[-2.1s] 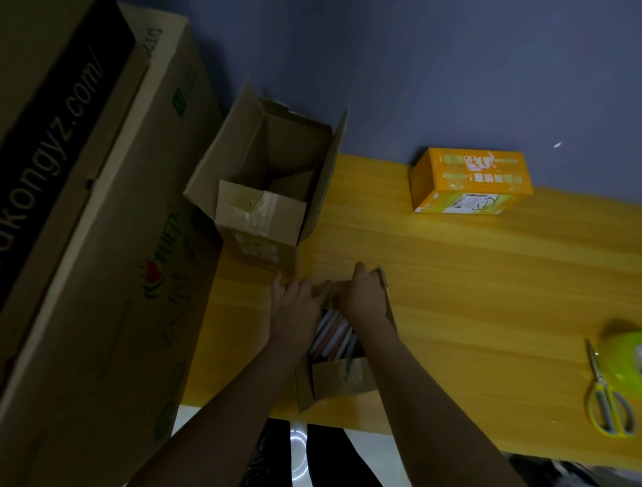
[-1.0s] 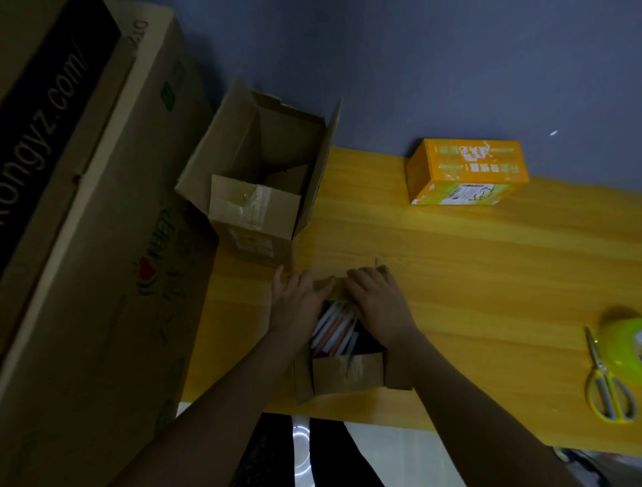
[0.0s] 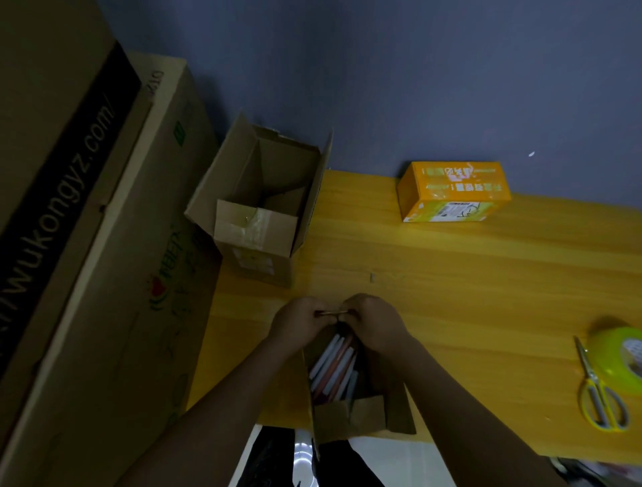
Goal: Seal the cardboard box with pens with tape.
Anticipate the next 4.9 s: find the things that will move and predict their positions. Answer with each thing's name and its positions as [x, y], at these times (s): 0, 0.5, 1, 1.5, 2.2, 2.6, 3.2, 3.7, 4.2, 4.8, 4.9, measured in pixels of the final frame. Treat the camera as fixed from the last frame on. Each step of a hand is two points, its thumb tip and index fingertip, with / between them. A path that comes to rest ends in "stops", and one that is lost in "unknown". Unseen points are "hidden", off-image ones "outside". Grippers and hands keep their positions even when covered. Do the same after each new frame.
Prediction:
small cardboard box with pens: [349, 374] [342, 378] [342, 377] [342, 378] [346, 377] [349, 373] [347, 373] [341, 372] [339, 370] [336, 339] [336, 339]
left hand: [337, 316]/[334, 326] [340, 309]/[323, 318] [336, 315]/[331, 308] [327, 306]/[329, 298] [326, 307]/[332, 300] [323, 297]/[335, 296] [331, 307]/[329, 309] [333, 304]/[322, 313] [332, 301]/[332, 307] [361, 290]/[366, 251] [390, 289]/[405, 257]
right hand: [341, 312]/[338, 310] [336, 309]/[335, 299] [343, 300]/[339, 295] [339, 320]/[335, 311] [335, 326]/[331, 316] [333, 305]/[330, 319] [335, 312]/[342, 305] [331, 297]/[337, 299] [340, 301]/[343, 297] [403, 308]/[401, 285] [436, 327]/[433, 307]

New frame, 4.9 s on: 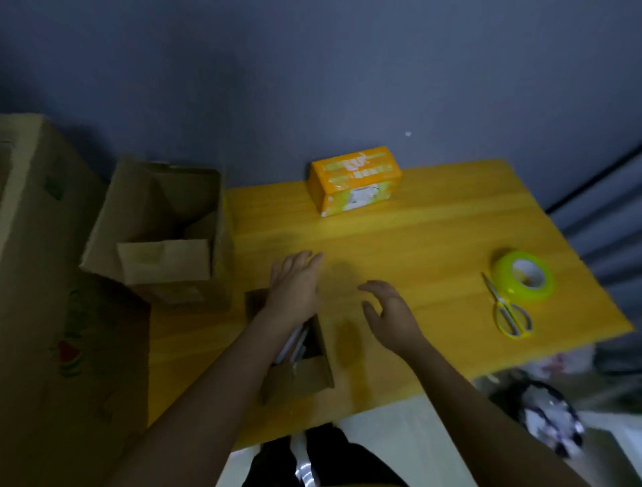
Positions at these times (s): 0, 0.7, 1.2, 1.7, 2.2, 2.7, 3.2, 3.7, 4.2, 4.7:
yellow-handled scissors: [506, 308] [506, 308] [506, 308] [506, 308] [506, 308] [494, 297] [490, 292] [489, 289] [491, 292] [485, 305]
yellow roll of packing tape: [524, 276] [524, 276] [518, 280] [521, 277] [524, 274] [523, 274] [525, 275] [525, 275] [526, 274] [531, 260]
left hand: [314, 279]/[321, 247] [510, 289]/[503, 278] [518, 293]/[499, 273] [504, 285]/[490, 267] [495, 279]/[488, 263] [498, 284]/[476, 277] [490, 276]/[488, 281] [491, 265]/[495, 275] [487, 269]/[493, 276] [477, 281]/[486, 290]
right hand: [364, 300]/[358, 284] [542, 310]/[540, 298] [529, 303]/[520, 289] [526, 300]/[523, 289] [524, 293]/[523, 290] [519, 294]/[521, 287] [518, 294]/[523, 289] [516, 295]/[522, 289] [515, 295]/[523, 290] [510, 270]/[520, 265]

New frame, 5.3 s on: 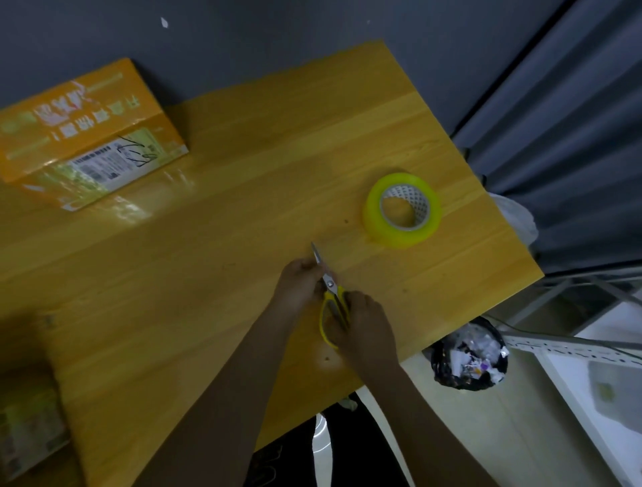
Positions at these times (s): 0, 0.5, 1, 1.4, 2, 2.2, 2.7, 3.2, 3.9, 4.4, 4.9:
yellow-handled scissors: [332, 296] [367, 293] [374, 291] [407, 266] [392, 218] [393, 218] [390, 218] [394, 215] [396, 224] [362, 233] [375, 251]
yellow roll of packing tape: [402, 209] [402, 209] [402, 209] [402, 209] [402, 208] [401, 208] [401, 208] [407, 211] [407, 214] [417, 209] [410, 214]
left hand: [323, 263]/[333, 277] [340, 248]/[339, 251] [339, 250]/[341, 253] [335, 246]/[338, 251] [323, 250]/[328, 251] [316, 243]/[329, 249] [328, 246]/[324, 250] [318, 240]/[317, 245] [300, 238]/[303, 241] [297, 242]/[303, 244] [284, 237]/[292, 241]
right hand: [330, 306]/[344, 298] [374, 308]/[383, 293] [383, 304]/[390, 280] [410, 287]/[424, 269] [392, 231]/[408, 221] [392, 232]/[410, 223] [391, 231]/[407, 222] [394, 235]/[409, 217] [404, 240]/[400, 186] [364, 209]/[360, 192] [376, 244]/[389, 241]

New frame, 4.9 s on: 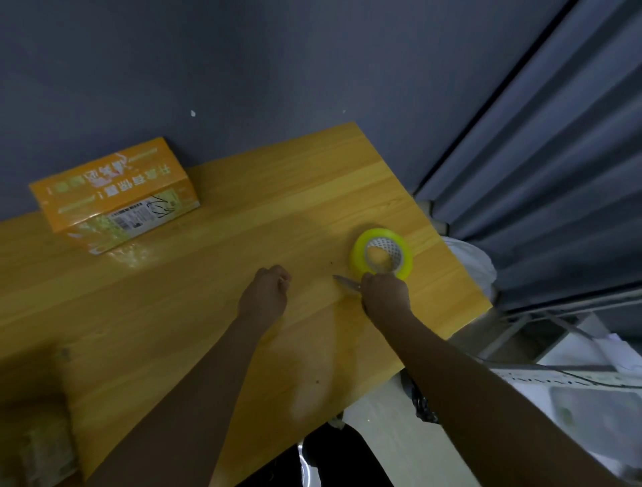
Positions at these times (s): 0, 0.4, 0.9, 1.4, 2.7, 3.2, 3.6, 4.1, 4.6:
small cardboard box with pens: [35, 445] [35, 445] [35, 445] [35, 445] [69, 421] [77, 420] stops
yellow-handled scissors: [355, 286] [353, 277] [363, 302] stops
strip of clear tape: hidden [309, 270] [282, 268] [62, 435] outside outside outside outside outside
left hand: [281, 275]/[287, 278] [291, 264]/[298, 269] [250, 298]/[260, 300] outside outside outside outside outside outside
right hand: [356, 280]/[366, 278] [361, 293]/[359, 295] [303, 246]/[304, 245] [93, 375]/[84, 393] outside outside outside outside outside

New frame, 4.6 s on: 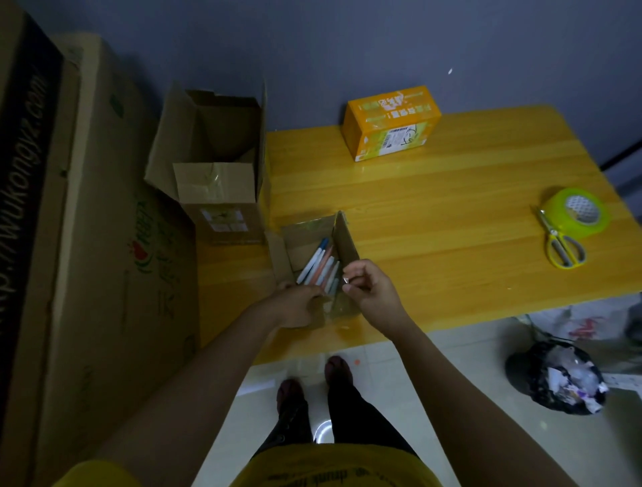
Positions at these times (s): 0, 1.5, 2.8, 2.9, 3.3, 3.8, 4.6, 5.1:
small cardboard box with pens: [316, 269] [320, 261] stops
strip of clear tape: [339, 296] [358, 268] [327, 275] [325, 275] [319, 273] [317, 271] [314, 271] [320, 275]
left hand: [309, 313]/[325, 291] [334, 302]/[331, 297] [300, 287]/[321, 264] [297, 278]/[317, 258] [293, 282]/[312, 264] [295, 277]/[317, 259] [298, 283]/[312, 263] [324, 293]/[309, 260]
right hand: [348, 288]/[346, 276] [370, 258]/[373, 242] [329, 267]/[334, 252] [327, 267]/[333, 252] [321, 269]/[326, 256] [320, 272]/[321, 261] [322, 273]/[321, 259] [328, 276]/[325, 256]

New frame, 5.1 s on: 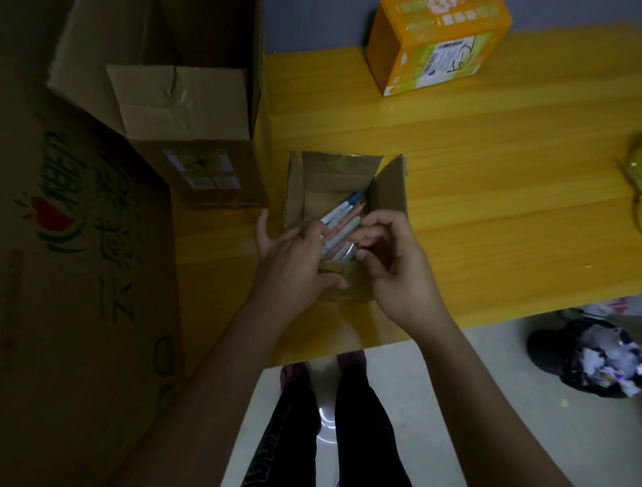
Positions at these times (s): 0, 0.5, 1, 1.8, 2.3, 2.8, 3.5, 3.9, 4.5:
small cardboard box with pens: [344, 225] [348, 225] [346, 223] [349, 223] [351, 223] [350, 222] [367, 243] [353, 234] [372, 242]
strip of clear tape: [347, 253] [355, 251] [346, 256] [349, 261] [346, 267] [345, 277] hidden hidden hidden
left hand: [352, 278]/[330, 230] [353, 275]/[331, 230] [347, 265]/[334, 261] [351, 270]/[336, 246] [352, 273]/[333, 256] [352, 282]/[341, 281] [340, 292]/[334, 276] [352, 291]/[339, 294] [376, 291]/[361, 305]
right hand: [360, 253]/[361, 225] [353, 269]/[382, 203] [353, 267]/[393, 206] [364, 266]/[359, 240] [369, 272]/[357, 249] [361, 279]/[355, 274] [337, 303]/[342, 312] [353, 296]/[350, 298] [377, 295]/[375, 298]

